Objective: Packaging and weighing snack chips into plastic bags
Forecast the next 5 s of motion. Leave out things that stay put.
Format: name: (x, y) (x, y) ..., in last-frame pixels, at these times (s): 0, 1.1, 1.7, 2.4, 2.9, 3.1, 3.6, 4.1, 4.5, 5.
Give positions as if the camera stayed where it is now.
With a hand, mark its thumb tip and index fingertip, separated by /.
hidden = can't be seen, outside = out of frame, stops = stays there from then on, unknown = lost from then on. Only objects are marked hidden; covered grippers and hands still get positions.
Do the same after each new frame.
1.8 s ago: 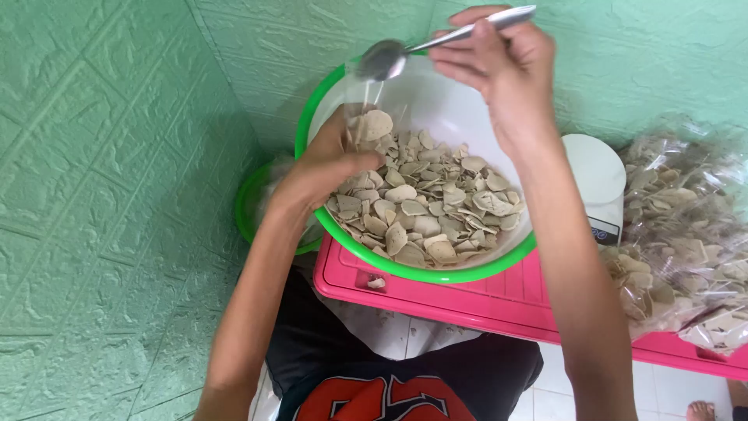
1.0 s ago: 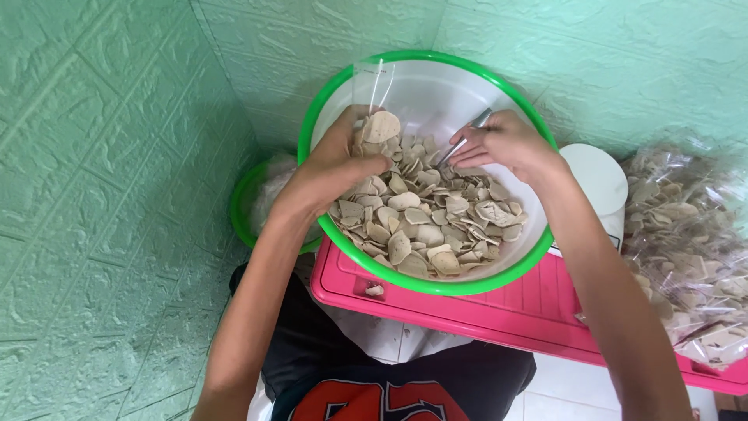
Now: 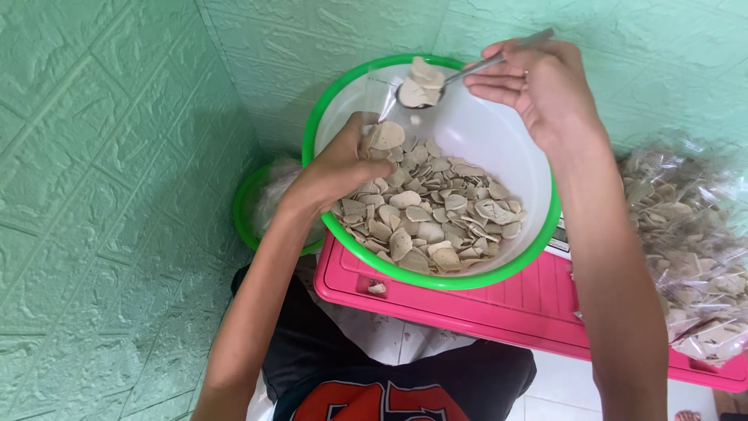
metal spoon: (470, 70) (502, 70) (486, 99) (477, 111) (477, 116) (476, 121) (467, 137) (469, 144) (475, 121) (488, 115)
clear plastic bag of chips: (389, 122) (395, 110) (387, 106) (381, 107) (396, 121) (395, 121) (389, 118) (386, 125) stops
left hand: (392, 167)/(388, 127) (377, 115)/(386, 115) (396, 133)/(387, 103) (404, 140)/(388, 111) (410, 147)/(401, 130) (401, 122)/(398, 117) (390, 117)/(389, 105) (401, 144)/(386, 117) (401, 156)/(393, 125) (401, 164)/(395, 137)
right hand: (501, 54)/(484, 56) (544, 54)/(520, 61) (517, 82)/(498, 88) (503, 92)/(484, 97) (498, 96)/(480, 105) (498, 102)/(480, 107) (484, 120)/(468, 129) (487, 121)/(472, 134) (499, 97)/(481, 110) (518, 92)/(502, 101)

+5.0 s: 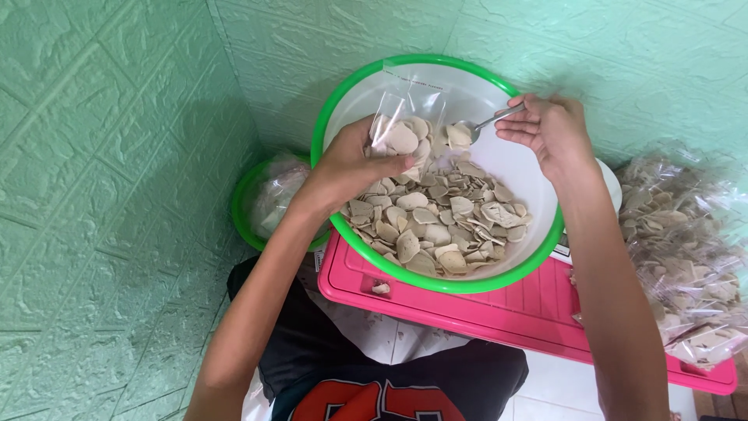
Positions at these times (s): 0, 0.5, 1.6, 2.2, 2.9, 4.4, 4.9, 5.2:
metal spoon: (497, 118) (527, 89) (521, 98) (491, 161) hidden (511, 175) stops
clear plastic bag of chips: (406, 129) (407, 139) (405, 133) (404, 118) (545, 166) (595, 185) (595, 185) (584, 180)
left hand: (415, 165)/(410, 137) (416, 167)/(410, 144) (414, 154)/(407, 142) (421, 154)/(415, 119) (551, 216)/(527, 148) (573, 217)/(583, 194) (572, 231)/(579, 206) (562, 225)/(568, 204)
right hand: (528, 97)/(511, 105) (561, 72)/(544, 75) (552, 87)/(537, 88) (526, 145)/(555, 127) (540, 203)/(549, 181) (616, 190)/(651, 183) (619, 190)/(653, 185) (597, 176)/(640, 176)

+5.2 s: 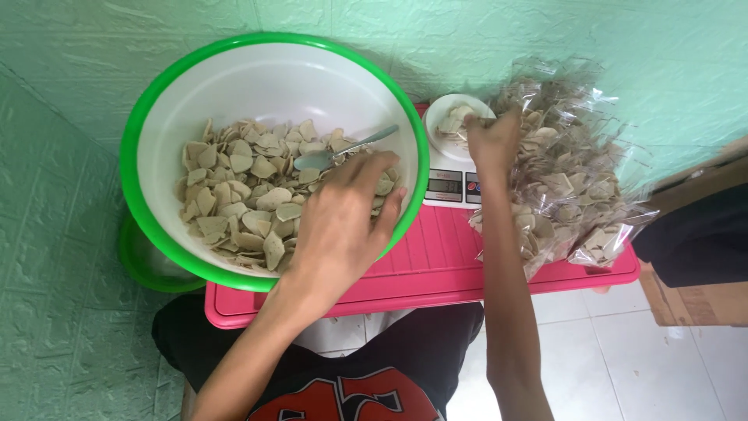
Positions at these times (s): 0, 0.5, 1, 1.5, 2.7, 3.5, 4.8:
metal spoon: (347, 149) (347, 149) (345, 151) (344, 153) (343, 70) (343, 103) (346, 73)
clear plastic bag of chips: (459, 123) (469, 103) (349, 124) (252, 135) (269, 150) (278, 156) (267, 149)
left hand: (394, 190)/(396, 166) (388, 196)/(389, 167) (366, 182)/(309, 117) (248, 161)/(246, 122) (252, 173)/(269, 131) (244, 172)/(263, 144) (244, 162)/(258, 134)
right hand: (468, 116)/(507, 104) (493, 98)/(500, 86) (371, 112)/(376, 102) (349, 147)/(354, 131) (363, 56)/(376, 50) (358, 82)/(364, 75) (368, 56)/(380, 53)

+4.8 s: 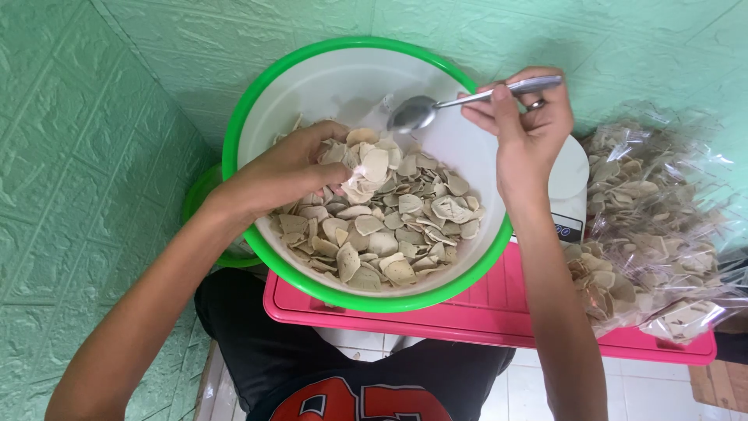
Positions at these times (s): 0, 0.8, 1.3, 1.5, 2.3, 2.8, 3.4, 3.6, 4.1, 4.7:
metal spoon: (470, 98) (454, 121) (457, 121) (461, 118) (462, 120) (450, 118) (455, 114) (457, 114) (479, 98) (495, 92)
clear plastic bag of chips: (365, 159) (371, 167) (371, 167) (371, 168) (369, 169) (367, 170) (364, 170) (363, 167) (364, 166) (352, 135)
left hand: (348, 172)/(359, 142) (344, 180)/(362, 152) (343, 178)/(357, 154) (347, 178)/(356, 154) (347, 183)/(362, 151) (347, 185)/(363, 156) (348, 183)/(362, 153) (348, 182)/(363, 164) (345, 179)/(362, 163) (362, 162)/(368, 140)
right hand: (498, 84)/(511, 83) (481, 99)/(483, 98) (484, 102)/(487, 99) (489, 98)/(492, 95) (490, 102)/(496, 98) (469, 102)/(475, 97) (483, 97)/(489, 94) (486, 98)/(490, 97) (513, 91)/(514, 94) (530, 89)/(539, 91)

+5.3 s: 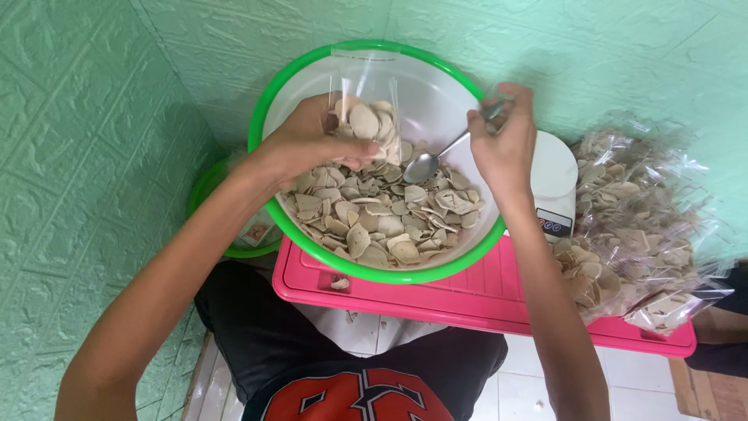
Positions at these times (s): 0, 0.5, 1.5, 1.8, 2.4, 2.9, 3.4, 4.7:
metal spoon: (456, 141) (483, 147) (483, 147) (483, 147) (483, 147) (483, 147) (467, 145) (457, 145)
clear plastic bag of chips: (366, 118) (427, 142) (574, 169) (573, 173) (566, 170) (564, 168) (551, 166) (550, 166)
left hand: (381, 153)/(372, 128) (431, 198)/(427, 146) (537, 209)/(580, 187) (547, 198)/(590, 186) (531, 181)/(561, 175) (522, 181)/(552, 178) (449, 126)/(461, 130) (477, 119)/(476, 119)
right hand: (474, 113)/(502, 88) (433, 166)/(434, 136) (562, 165)/(574, 154) (569, 163)/(601, 153) (575, 156)/(607, 145) (569, 155)/(602, 143) (565, 157)/(597, 145) (569, 147)/(614, 145)

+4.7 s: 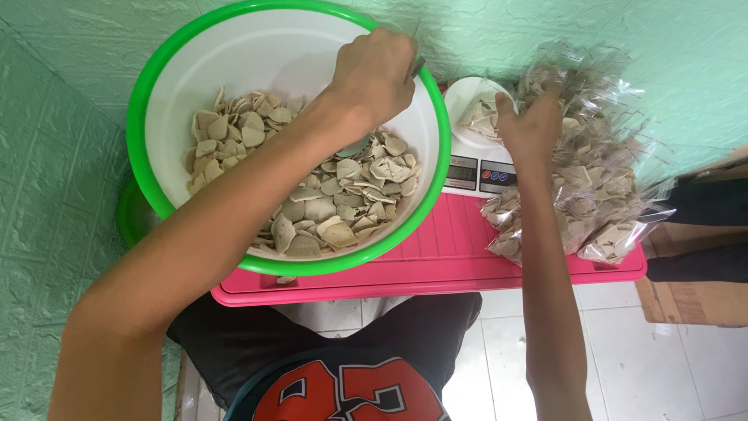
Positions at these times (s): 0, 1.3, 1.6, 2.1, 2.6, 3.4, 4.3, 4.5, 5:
clear plastic bag of chips: (485, 116) (638, 209) (615, 247) (598, 245) (595, 243) (589, 252) stops
left hand: (395, 77)/(395, 78) (499, 100)/(518, 110) (527, 276)/(532, 208) (524, 274)/(528, 203) (530, 273)/(517, 207) (517, 269)/(516, 207) (204, 341)/(233, 339) (186, 240)/(185, 230) (182, 224)/(175, 224)
right hand: (501, 93)/(546, 83) (713, 197)/(709, 197) (664, 242)/(656, 243) (634, 257)/(634, 247) (622, 266)/(633, 257) (624, 287)/(655, 285) (348, 312)/(340, 308) (339, 317)/(332, 313) (319, 285)/(311, 284)

